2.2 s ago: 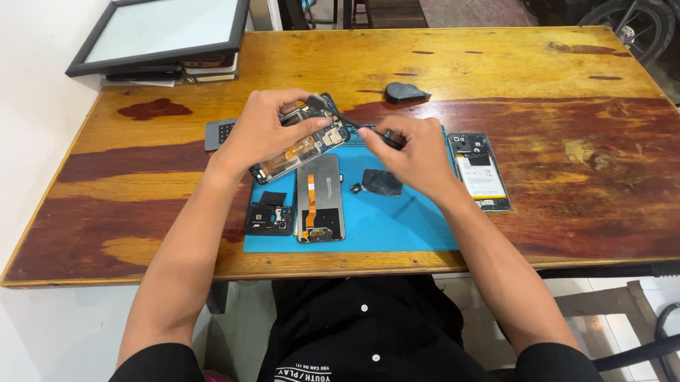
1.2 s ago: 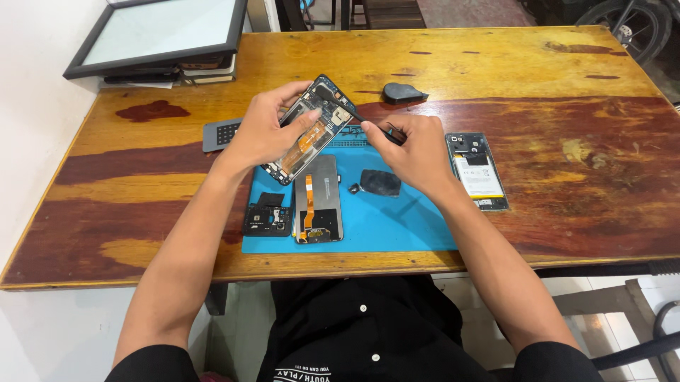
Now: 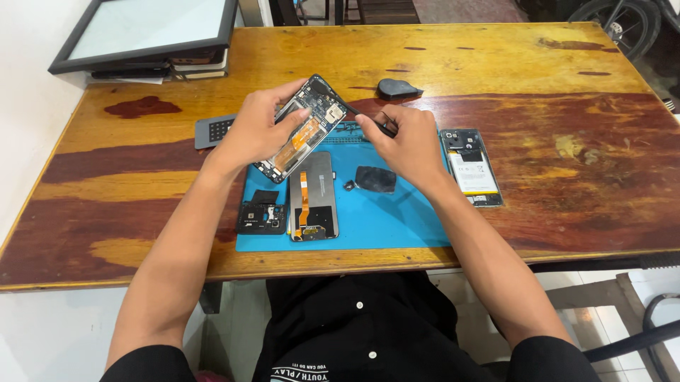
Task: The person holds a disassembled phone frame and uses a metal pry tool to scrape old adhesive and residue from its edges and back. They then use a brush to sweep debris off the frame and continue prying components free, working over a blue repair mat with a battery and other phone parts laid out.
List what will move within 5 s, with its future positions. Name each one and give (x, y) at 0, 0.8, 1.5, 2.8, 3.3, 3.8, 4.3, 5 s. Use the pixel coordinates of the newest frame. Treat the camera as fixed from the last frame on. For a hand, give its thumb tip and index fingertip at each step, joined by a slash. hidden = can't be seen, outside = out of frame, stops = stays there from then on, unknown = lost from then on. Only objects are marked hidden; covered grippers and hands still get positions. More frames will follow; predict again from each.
disassembled phone frame with circuit board: (300, 128) (298, 131) (297, 129) (293, 108) (289, 110) (294, 110) (294, 104) (301, 112)
black cleaning brush: (357, 115) (354, 116) (363, 109) (356, 113) (369, 151) stops
left hand: (313, 110)/(316, 76) (308, 116)/(298, 61) (309, 112)/(312, 65) (297, 86)/(293, 40) (293, 72)/(277, 59) (292, 70)/(286, 62) (289, 70)/(283, 62) (300, 88)/(299, 82)
right hand: (359, 119)/(376, 134) (357, 120)/(371, 134) (367, 115)/(381, 127) (363, 119)/(379, 130) (364, 156)/(381, 157) (344, 147)/(348, 117) (346, 143)/(346, 122) (350, 146)/(346, 131)

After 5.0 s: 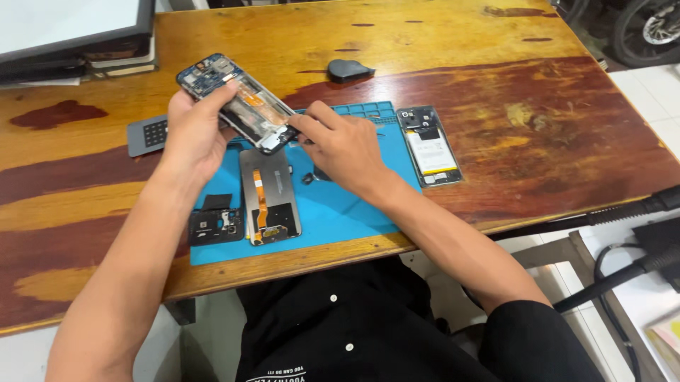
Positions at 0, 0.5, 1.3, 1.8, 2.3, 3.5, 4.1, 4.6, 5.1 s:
disassembled phone frame with circuit board: (240, 104) (249, 115) (288, 98) (300, 127) (295, 121) (294, 115) (300, 120) (292, 117) (275, 109)
left hand: (235, 77)/(233, 70) (246, 89)/(244, 82) (262, 89)/(204, 35) (258, 112)/(246, 101) (265, 125)/(252, 112) (263, 120)/(244, 116) (278, 138)/(250, 126) (261, 117)/(244, 101) (246, 107)/(232, 105)
right hand: (301, 136)/(294, 121) (306, 143)/(296, 125) (359, 100)/(347, 80) (340, 100)/(342, 83) (343, 97)/(341, 79) (360, 100)/(343, 76) (361, 104)/(344, 78) (347, 93)/(346, 78) (354, 97)/(340, 55)

